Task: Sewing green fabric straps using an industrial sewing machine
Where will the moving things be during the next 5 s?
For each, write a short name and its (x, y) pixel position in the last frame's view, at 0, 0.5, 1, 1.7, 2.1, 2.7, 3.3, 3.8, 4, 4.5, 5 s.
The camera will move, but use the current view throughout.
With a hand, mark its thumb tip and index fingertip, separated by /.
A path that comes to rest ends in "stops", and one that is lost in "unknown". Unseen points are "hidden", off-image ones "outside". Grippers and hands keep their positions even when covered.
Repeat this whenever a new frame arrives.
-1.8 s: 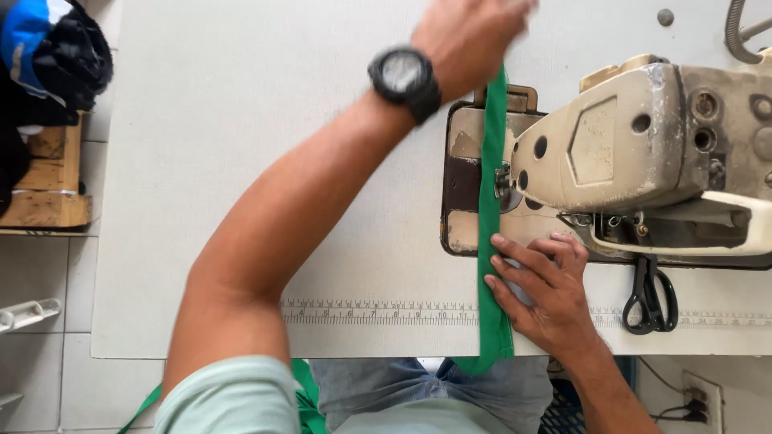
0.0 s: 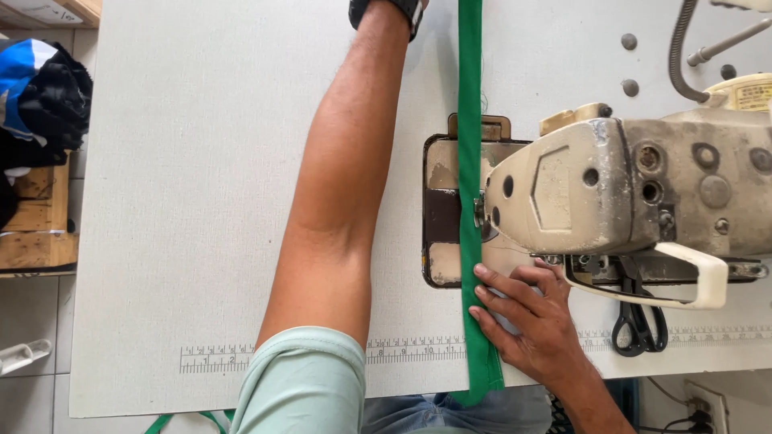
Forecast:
green fabric strap: (470, 199) (467, 196) (470, 249) (479, 306) (475, 311) (479, 309) (481, 307) (478, 312) (478, 315) (506, 342) (476, 324)
right hand: (474, 311)/(475, 291) (473, 308)/(473, 289) (475, 317)/(477, 304) (484, 319)/(492, 310) (482, 323)/(490, 309) (490, 333)/(490, 309) (490, 326)/(492, 301) (483, 309)/(487, 284) (481, 295)/(484, 271) (560, 407)/(568, 365) (508, 433)/(519, 402)

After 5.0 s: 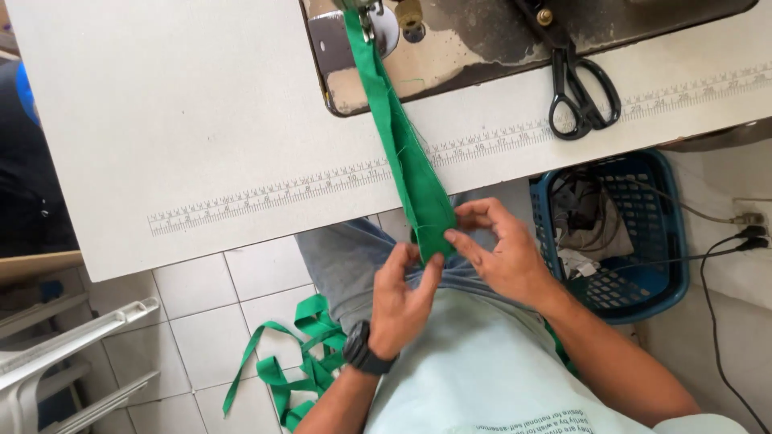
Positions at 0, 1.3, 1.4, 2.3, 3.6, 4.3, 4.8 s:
green fabric strap: (401, 145) (397, 180) (396, 179) (401, 200) (397, 159) (408, 142) (413, 152)
left hand: (436, 258)/(431, 261) (442, 311)/(417, 306) (442, 304)/(421, 298) (446, 311)/(440, 294) (354, 159)/(374, 136) (398, 127)/(397, 124) (404, 132)/(401, 122)
right hand: (448, 237)/(460, 210) (379, 190)/(394, 164) (381, 185)/(395, 163) (423, 212)/(432, 227) (412, 174)/(428, 172) (442, 183)/(449, 180) (462, 230)/(460, 216)

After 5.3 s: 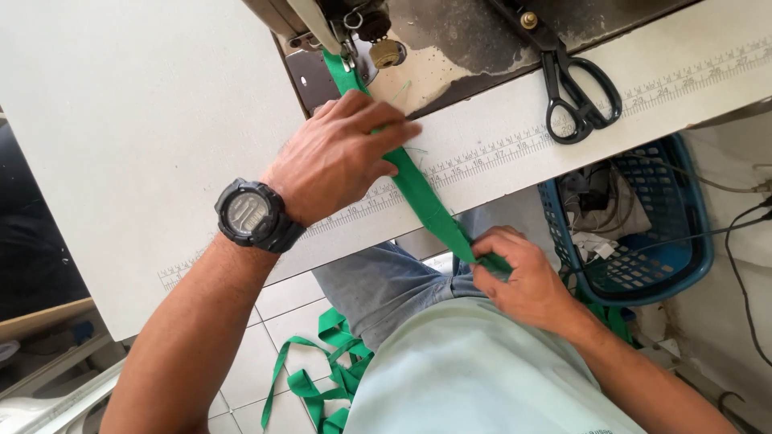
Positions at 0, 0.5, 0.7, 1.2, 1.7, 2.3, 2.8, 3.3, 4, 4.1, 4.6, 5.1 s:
green fabric strap: (410, 178) (398, 171) (384, 176) (390, 168) (386, 163) (396, 157) (387, 162) (386, 153) (385, 139) stops
left hand: (399, 172)/(415, 128) (387, 150)/(366, 116) (374, 156)/(356, 123) (373, 152)/(356, 122) (373, 145)/(361, 95) (380, 142)/(360, 121) (375, 150)/(353, 122) (371, 144)/(354, 122) (357, 93)/(372, 109) (356, 93)/(368, 112) (360, 100)/(370, 112) (362, 94)/(380, 102)
right hand: (473, 268)/(471, 263) (477, 281)/(468, 287) (447, 292)/(444, 293) (444, 295)/(454, 255) (403, 185)/(411, 181) (407, 190)/(427, 176) (398, 193)/(415, 197) (392, 171)/(404, 164) (388, 156)/(396, 149) (380, 161)/(397, 146) stops

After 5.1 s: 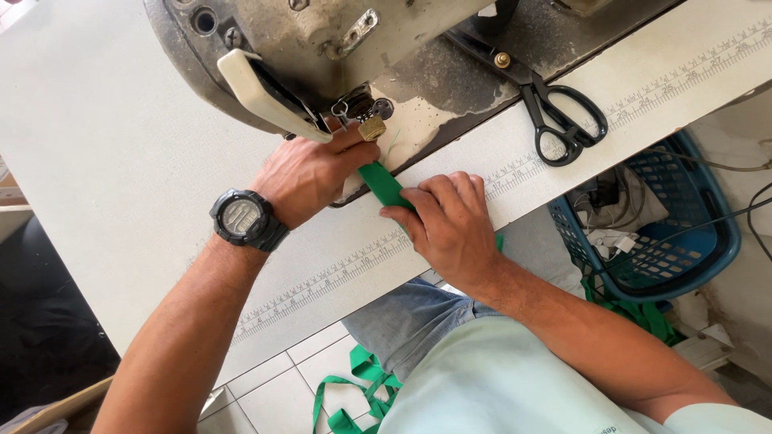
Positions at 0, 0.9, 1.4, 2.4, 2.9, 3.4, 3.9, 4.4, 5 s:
green fabric strap: (385, 187) (375, 185) (374, 191) (360, 189) (368, 198) (368, 215) (373, 215) (376, 216) (396, 242)
left hand: (357, 155)/(375, 158) (359, 154)/(375, 156) (330, 156)/(345, 136) (352, 176)/(340, 142) (354, 200)/(338, 165) (350, 214)/(344, 178) (353, 217)/(344, 174) (456, 301)/(437, 289) (459, 328)/(469, 337)
right hand: (385, 212)/(400, 195) (376, 170)/(389, 174) (375, 173)/(388, 181) (360, 180)/(375, 181) (366, 179)/(381, 184) (359, 185)/(368, 192) (360, 185)/(365, 190) (365, 185)/(384, 199) (375, 183)/(391, 197)

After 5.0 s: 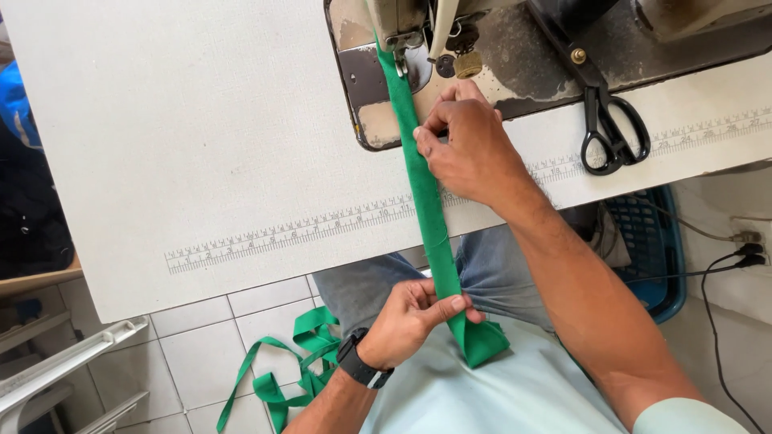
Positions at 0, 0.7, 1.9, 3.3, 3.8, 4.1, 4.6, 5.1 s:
green fabric strap: (427, 199) (429, 200) (417, 162) (426, 158) (413, 168) (408, 166) (411, 159) (414, 160)
left hand: (467, 298)/(472, 310) (459, 305)/(414, 321) (420, 165)/(410, 113) (414, 123)/(419, 96) (395, 130)/(410, 100) (398, 126)/(394, 109) (409, 137)/(399, 124) (415, 148)/(395, 77)
right hand: (422, 134)/(435, 153) (419, 135)/(439, 155) (420, 136)/(432, 148) (428, 128)/(425, 122) (411, 141)/(416, 137) (412, 144)/(414, 138) (410, 156)/(419, 136) (414, 158)/(425, 140)

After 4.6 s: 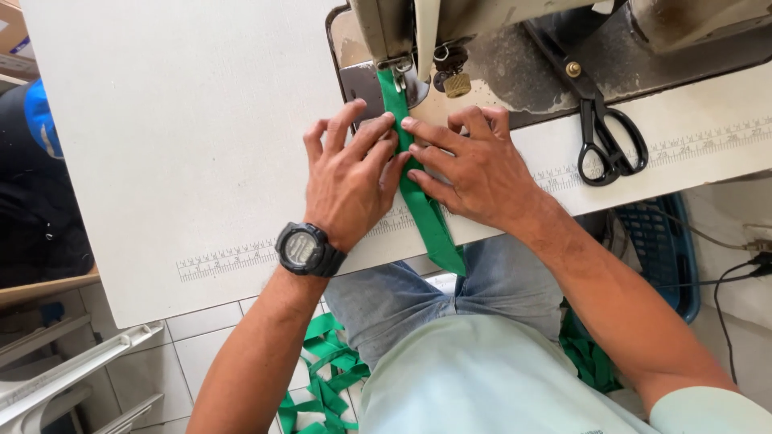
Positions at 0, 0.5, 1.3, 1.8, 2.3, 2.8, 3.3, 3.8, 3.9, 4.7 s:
green fabric strap: (409, 172) (412, 173) (418, 173) (415, 169) (415, 167) (411, 158) (410, 162) (412, 157) (412, 158) (419, 172)
left hand: (407, 151)/(397, 139) (413, 161)/(393, 95) (419, 156)/(392, 103) (415, 156)/(402, 139) (405, 138)/(400, 118) (391, 88)/(388, 47) (347, 21)/(339, 33) (358, 44)/(363, 45) (361, 44)/(366, 45) (408, 149)/(411, 116)
right hand: (407, 170)/(416, 150) (412, 171)/(422, 153) (420, 169)/(428, 154) (418, 171)/(425, 152) (417, 170)/(425, 156) (406, 175)/(433, 162) (406, 184)/(433, 164) (405, 181)/(432, 162) (405, 184)/(433, 164) (410, 180)/(425, 152)

